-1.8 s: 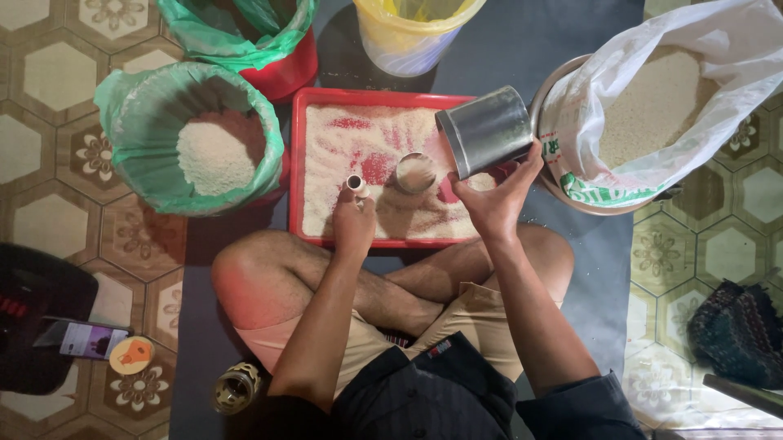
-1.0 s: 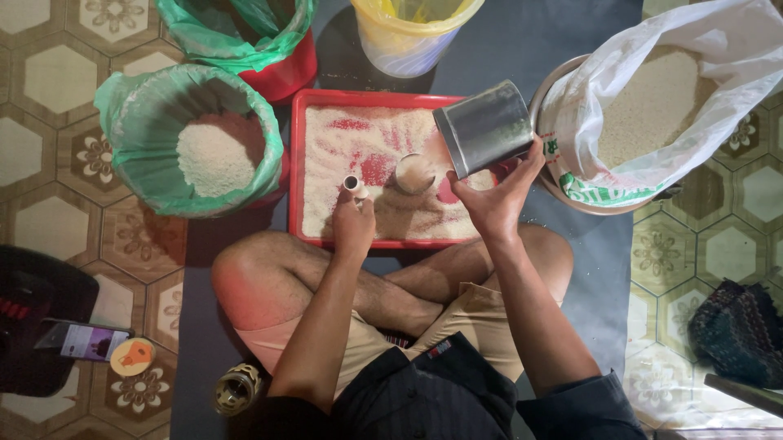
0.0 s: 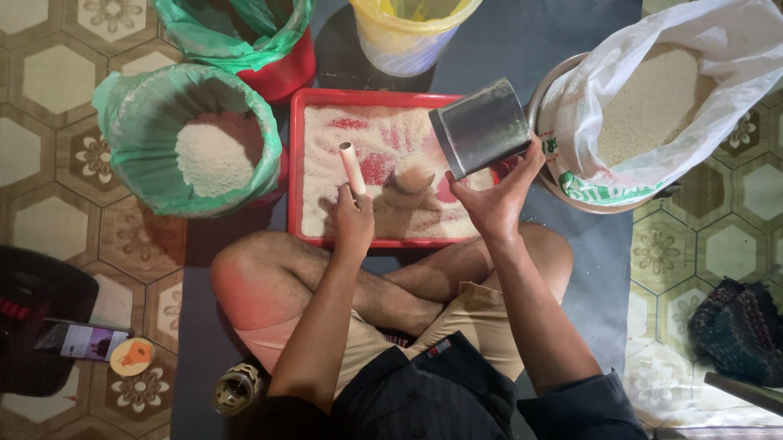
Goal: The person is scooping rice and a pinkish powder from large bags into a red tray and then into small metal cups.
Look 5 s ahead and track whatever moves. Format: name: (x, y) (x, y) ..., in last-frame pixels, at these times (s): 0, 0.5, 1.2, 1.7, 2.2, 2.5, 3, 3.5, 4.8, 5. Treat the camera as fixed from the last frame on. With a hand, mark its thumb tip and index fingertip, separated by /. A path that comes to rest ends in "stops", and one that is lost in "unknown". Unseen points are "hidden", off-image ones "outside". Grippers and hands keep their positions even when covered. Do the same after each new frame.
large metal cup: (480, 127) (473, 131) (508, 149) (507, 152) (508, 153) (506, 154) (476, 162) (477, 173) (471, 143) (471, 184)
short white pipe: (352, 171) (355, 169) (427, 189) (418, 178) (388, 161) (408, 173) (417, 219) (408, 221) hidden hidden
left hand: (365, 199)/(355, 188) (370, 198)/(361, 190) (431, 226)/(423, 216) (423, 207)/(412, 205) (393, 190)/(384, 190) (402, 202)/(388, 182) (395, 232)/(394, 215) (397, 234)/(387, 209) (657, 340)/(698, 298) (555, 399)/(576, 385)
right hand: (449, 175)/(536, 133) (448, 175)/(525, 134) (475, 181)/(553, 162) (479, 175)/(553, 167) (480, 173)/(552, 165) (478, 175)/(549, 166) (478, 166)/(492, 168) (462, 184)/(516, 143) (451, 174)/(498, 134) (443, 172)/(496, 136)

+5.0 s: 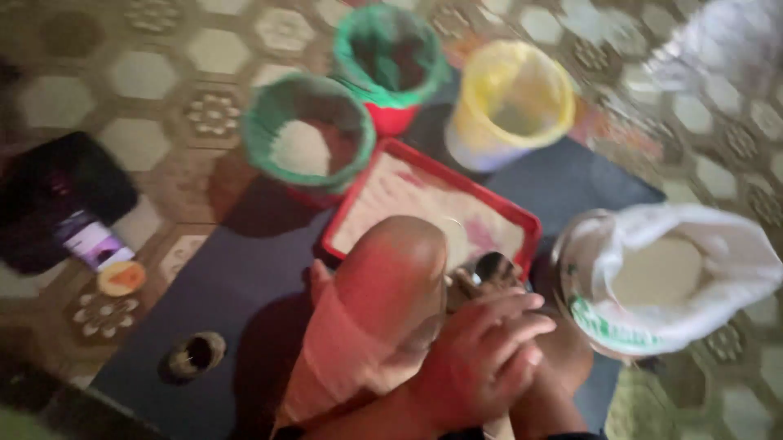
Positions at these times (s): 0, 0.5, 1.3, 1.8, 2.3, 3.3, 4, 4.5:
large metal cup: (489, 271) (472, 270) (468, 265) (469, 264) (470, 265) stops
small metal cup: (453, 238) (453, 238) (453, 238) (422, 238) (435, 238) (432, 243) (421, 205) (321, 161)
left hand: (535, 350)/(547, 322) (331, 232)/(302, 202) (343, 213)/(330, 182) (420, 262)/(409, 222) (442, 266)/(430, 218) (436, 270)/(425, 224) (435, 230)/(405, 183) (324, 149)/(278, 124)
right hand: (467, 256)/(513, 237) (447, 270)/(492, 252) (444, 270)/(490, 249) (445, 273)/(486, 248) (453, 268)/(476, 245) (456, 263)/(480, 244) (463, 257)/(485, 244) (463, 258)/(486, 245)

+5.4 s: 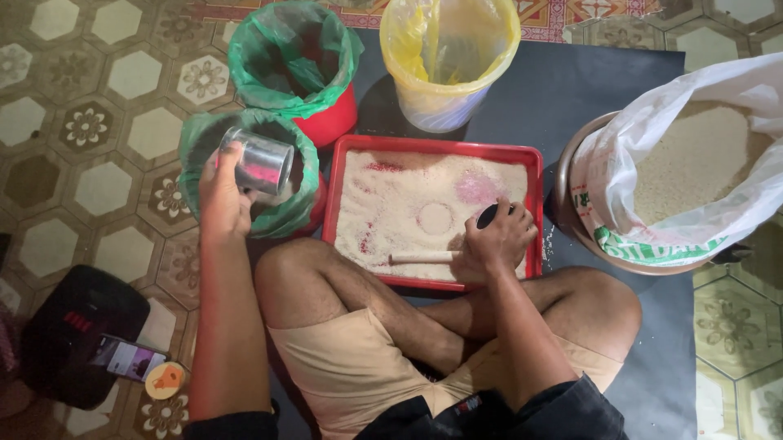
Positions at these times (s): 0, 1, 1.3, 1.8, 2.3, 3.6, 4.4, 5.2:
large metal cup: (491, 219) (488, 219) (489, 219) (489, 218) (490, 218) (496, 212) (505, 206) (505, 206)
small metal cup: (258, 163) (269, 155) (273, 162) (258, 177) (261, 176) (247, 180) (438, 224) (458, 247)
left hand: (240, 132)/(223, 137) (241, 126)/(244, 131) (244, 137)/(254, 144) (223, 156)/(239, 163) (222, 147)/(239, 165) (218, 152)/(228, 167) (454, 243)/(431, 200) (465, 265)/(460, 221)
right hand: (475, 219)/(498, 199) (474, 222)/(498, 199) (475, 219)/(498, 200) (476, 219)/(499, 200) (476, 218)/(499, 199) (479, 214)/(504, 195) (456, 227)/(463, 230) (458, 241)/(459, 240)

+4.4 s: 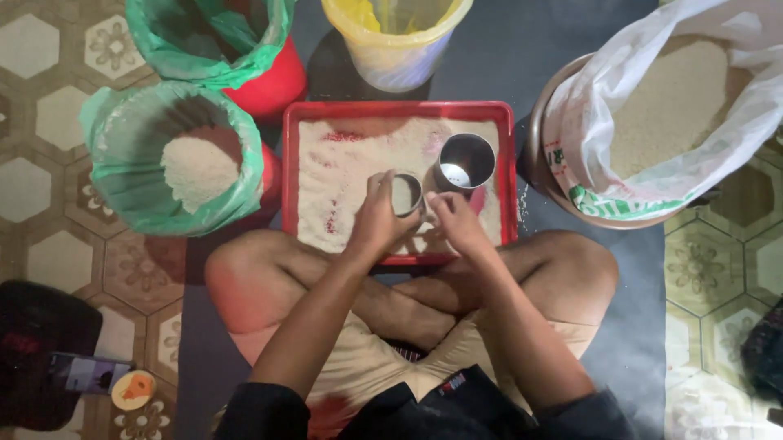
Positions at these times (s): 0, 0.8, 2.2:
small metal cup: (403, 196) (425, 219) (387, 189)
left hand: (421, 215)/(393, 170) (434, 237)/(426, 191) (402, 194)/(359, 182)
right hand: (422, 197)/(430, 198) (425, 213)/(427, 209) (476, 190)/(485, 208)

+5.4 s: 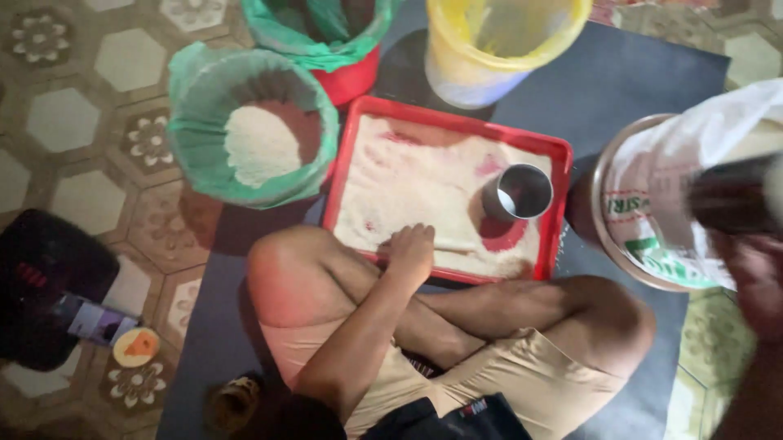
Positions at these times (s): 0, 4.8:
left hand: (428, 245)/(431, 237) (247, 259)/(229, 255)

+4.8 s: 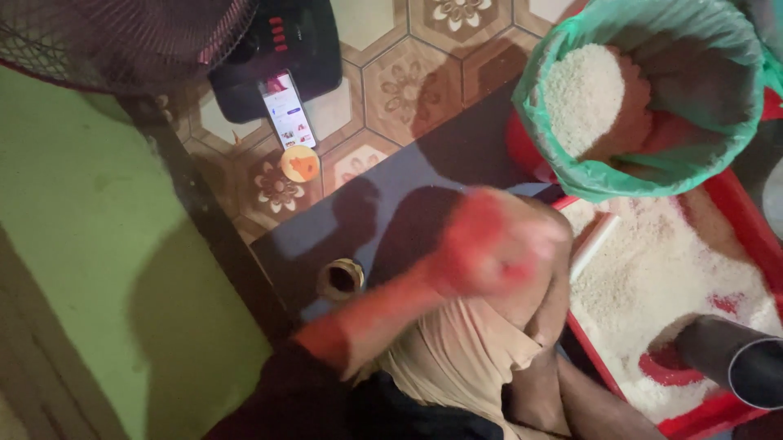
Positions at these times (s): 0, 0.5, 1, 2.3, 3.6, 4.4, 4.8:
left hand: (542, 246)/(554, 238) (692, 414)/(708, 411) (658, 375)/(667, 360) (659, 382)/(657, 362) (631, 383)/(626, 360) (632, 385)/(631, 359) (625, 381)/(623, 355)

